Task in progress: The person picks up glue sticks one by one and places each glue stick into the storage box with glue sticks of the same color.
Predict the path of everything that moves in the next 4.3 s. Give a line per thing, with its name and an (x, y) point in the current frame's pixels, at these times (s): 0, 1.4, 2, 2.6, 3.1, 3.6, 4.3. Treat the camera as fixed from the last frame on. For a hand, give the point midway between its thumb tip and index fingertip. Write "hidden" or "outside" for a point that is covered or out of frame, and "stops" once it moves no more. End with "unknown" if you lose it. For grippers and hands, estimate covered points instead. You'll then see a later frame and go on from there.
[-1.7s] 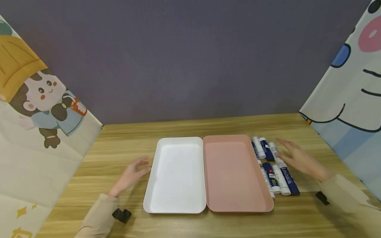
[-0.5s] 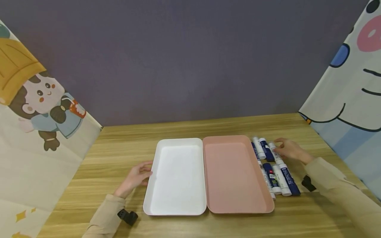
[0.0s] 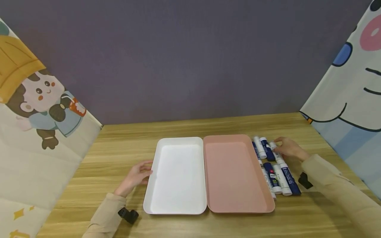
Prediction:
small white glue stick: (276, 152) (265, 147) (248, 145) (232, 153) (226, 156) stops
right hand: (277, 147) (266, 138) (248, 138) (229, 145) (224, 149) unknown

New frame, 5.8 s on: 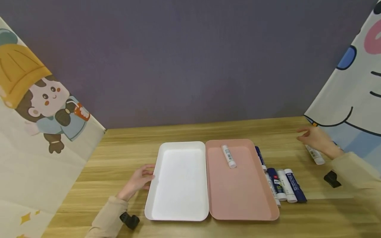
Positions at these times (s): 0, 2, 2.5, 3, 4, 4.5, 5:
white glue stick: (315, 154) hidden hidden (325, 147) (290, 135) (272, 135) (254, 140)

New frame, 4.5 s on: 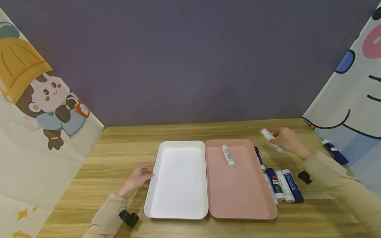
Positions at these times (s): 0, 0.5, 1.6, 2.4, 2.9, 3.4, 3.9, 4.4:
white glue stick: (272, 140) (253, 144) (229, 154) (224, 160) (223, 162) (222, 165) stops
right hand: (272, 137) (253, 140) (226, 150) (221, 157) (220, 158) (222, 156) (227, 151) (237, 144)

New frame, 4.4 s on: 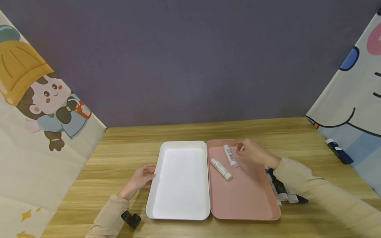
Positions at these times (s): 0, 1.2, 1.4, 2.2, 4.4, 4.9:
right hand: (237, 149) (282, 142) (288, 142) (316, 144) unknown

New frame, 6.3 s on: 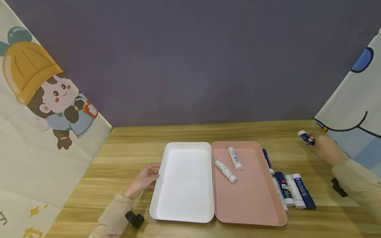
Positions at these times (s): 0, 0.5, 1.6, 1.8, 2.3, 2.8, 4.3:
dark blue glue stick: (309, 141) (293, 127) (258, 134) (251, 134) (237, 134) (224, 137) (201, 148)
right hand: (312, 140) (295, 129) (259, 133) (253, 133) (238, 134) (224, 138) (199, 148)

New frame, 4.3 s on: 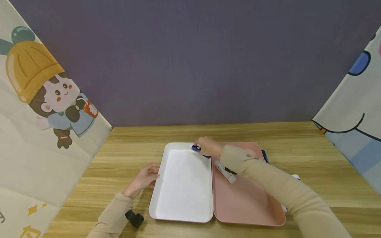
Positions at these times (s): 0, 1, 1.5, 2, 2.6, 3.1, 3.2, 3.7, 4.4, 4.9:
dark blue glue stick: (200, 151) (192, 160) (196, 158) (201, 157) stops
right hand: (198, 150) (191, 157) (193, 157) (193, 152) (200, 156) (217, 154) (220, 153) (235, 148) (256, 150) (270, 160)

